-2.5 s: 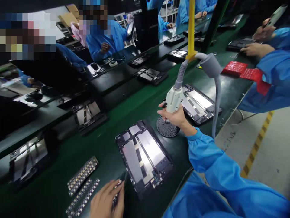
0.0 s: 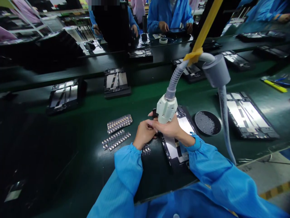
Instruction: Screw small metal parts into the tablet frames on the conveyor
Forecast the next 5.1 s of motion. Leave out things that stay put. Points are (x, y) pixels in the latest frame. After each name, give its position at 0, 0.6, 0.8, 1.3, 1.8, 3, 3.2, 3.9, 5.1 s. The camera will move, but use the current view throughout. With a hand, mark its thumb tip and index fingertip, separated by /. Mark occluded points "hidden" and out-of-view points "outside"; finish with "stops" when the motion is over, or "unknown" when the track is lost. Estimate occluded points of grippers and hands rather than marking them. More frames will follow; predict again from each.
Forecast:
white electric screwdriver: (166, 109) (204, 103) (261, 98) (237, 105) (230, 108) (168, 102) (166, 102) (173, 104) (179, 116)
black tablet frame with silver panels: (178, 140) (178, 140) (178, 140) (178, 140) (178, 140) (178, 140) (178, 140) (174, 137) (128, 77)
strip of small metal parts: (146, 150) (147, 146) (151, 146) (154, 147) (149, 148) (141, 152) (145, 151) (148, 155) (148, 155)
left hand: (160, 129)/(159, 127) (149, 150)/(144, 147) (152, 146)/(146, 141) (152, 145)/(149, 146) (151, 142)/(143, 141) (145, 151)/(145, 154) (148, 152)/(150, 147) (187, 166)/(186, 155) unknown
right hand: (147, 123)/(149, 116) (169, 117)/(168, 109) (217, 109)/(215, 100) (211, 110)/(212, 106) (207, 111)/(207, 108) (148, 115)/(150, 110) (146, 115)/(148, 111) (151, 114)/(153, 110) (167, 120)/(168, 114)

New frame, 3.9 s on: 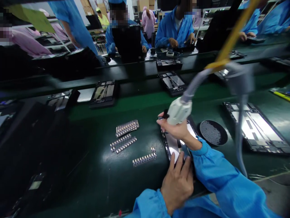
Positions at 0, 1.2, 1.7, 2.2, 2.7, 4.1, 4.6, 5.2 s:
white electric screwdriver: (179, 112) (184, 124) (233, 112) (249, 117) (241, 117) (172, 111) (171, 114) (248, 111)
black tablet frame with silver panels: (179, 144) (115, 93) stops
black tablet frame with silver panels: (103, 93) hidden hidden hidden (193, 138) (180, 143) stops
right hand: (158, 120)/(159, 117) (173, 127)/(173, 121) (209, 117)/(211, 114) (225, 117)/(225, 116) (218, 118)/(220, 117) (154, 122)/(155, 116) (153, 123)/(155, 120) (203, 117)/(204, 112)

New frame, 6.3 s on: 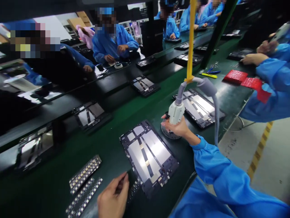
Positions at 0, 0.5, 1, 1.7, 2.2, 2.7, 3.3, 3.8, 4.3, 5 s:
white electric screwdriver: (176, 113) (164, 110) (114, 132) (114, 137) (194, 150) (187, 126) (141, 142) (138, 141) (179, 105) (181, 109)
black tablet frame with silver panels: (149, 156) (149, 156) (149, 156) (149, 156) (146, 157) (116, 133) (95, 114) stops
black tablet frame with silver panels: (91, 115) (91, 115) (91, 115) (91, 115) (91, 115) (91, 115) (67, 129) (10, 152) (130, 150) (144, 146)
left hand: (128, 178)/(127, 175) (126, 173)/(131, 168) (108, 181)/(114, 173) (158, 198)/(159, 183) (162, 189)/(158, 175) (116, 163)/(111, 149) (66, 147)/(74, 138) (7, 159)/outside (123, 181)/(126, 162) (163, 162)/(169, 152)
right hand: (161, 123)/(162, 119) (138, 130)/(140, 122) (98, 153)/(102, 147) (98, 159)/(101, 153) (190, 176)/(180, 170) (179, 153)/(170, 148) (139, 163)/(136, 152) (138, 163)/(131, 150) (164, 121)/(163, 113) (166, 119)/(166, 114)

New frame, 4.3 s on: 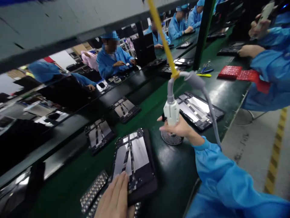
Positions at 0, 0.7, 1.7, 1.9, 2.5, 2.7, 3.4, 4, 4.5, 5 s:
white electric screwdriver: (171, 113) (175, 115) (143, 130) (123, 139) (116, 140) (116, 140) (121, 137) (118, 141) (117, 144) (127, 137)
black tablet frame with silver panels: (134, 162) (147, 156) (147, 164) stops
strip of small metal parts: (149, 217) (149, 217) (149, 217) (149, 217) (149, 217) (149, 217) (149, 217) (149, 217) (149, 217) (141, 216)
left hand: (128, 195)/(128, 176) (165, 171)/(170, 160) (129, 160)/(130, 161) (128, 160)/(131, 160) (132, 157)/(130, 158) (132, 156)/(130, 159) (129, 157)/(130, 159) (131, 158)/(130, 158) (128, 165)/(130, 163) outside/(140, 210)
right hand: (159, 130)/(158, 122) (162, 127)/(163, 122) (121, 155)/(123, 144) (104, 164)/(108, 152) (103, 162)/(105, 154) (104, 162)/(107, 157) (111, 156)/(111, 147) (104, 162)/(105, 152) (104, 167)/(108, 161) (109, 162)/(109, 153)

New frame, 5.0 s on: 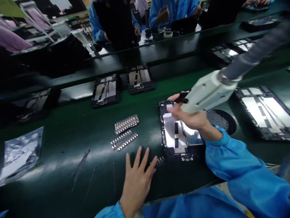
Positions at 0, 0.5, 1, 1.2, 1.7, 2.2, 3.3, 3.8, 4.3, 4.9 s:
white electric screwdriver: (208, 93) (282, 98) (261, 103) (251, 104) outside (178, 90) (174, 95) (203, 106) (249, 123) (233, 122)
black tablet frame with silver panels: (181, 130) (175, 130) (193, 131) (198, 132) (198, 129) (183, 132) (182, 131) (186, 129) (161, 81) (151, 74)
strip of small metal parts: (157, 162) hidden hidden hidden (154, 156) (154, 156) (154, 156) (154, 156) (154, 156) hidden
left hand: (149, 167)/(158, 157) (165, 149)/(152, 138) (179, 154)/(168, 154) (188, 157)/(175, 158) (182, 160)/(178, 164) (184, 153)/(179, 138) (193, 163)/(190, 146) (201, 170)/(195, 152) (151, 107)/(159, 96) (166, 173)/(162, 143)
right hand: (167, 108)/(167, 100) (233, 105)/(238, 103) (226, 108)/(228, 104) (221, 108)/(222, 105) (228, 106)/(232, 100) (157, 104)/(159, 99) (156, 105)/(158, 101) unknown

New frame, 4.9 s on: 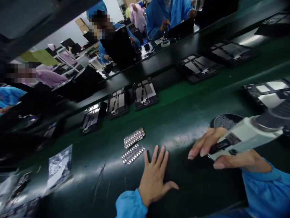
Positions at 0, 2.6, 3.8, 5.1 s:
white electric screwdriver: (242, 138) outside (257, 114) (170, 131)
left hand: (179, 191)/(171, 157) (169, 151)/(166, 144) (167, 145)/(166, 147) (150, 146)/(152, 144)
right hand: (214, 166)/(203, 156) (244, 110)/(244, 101) (211, 143)/(197, 116) (149, 145)/(153, 138)

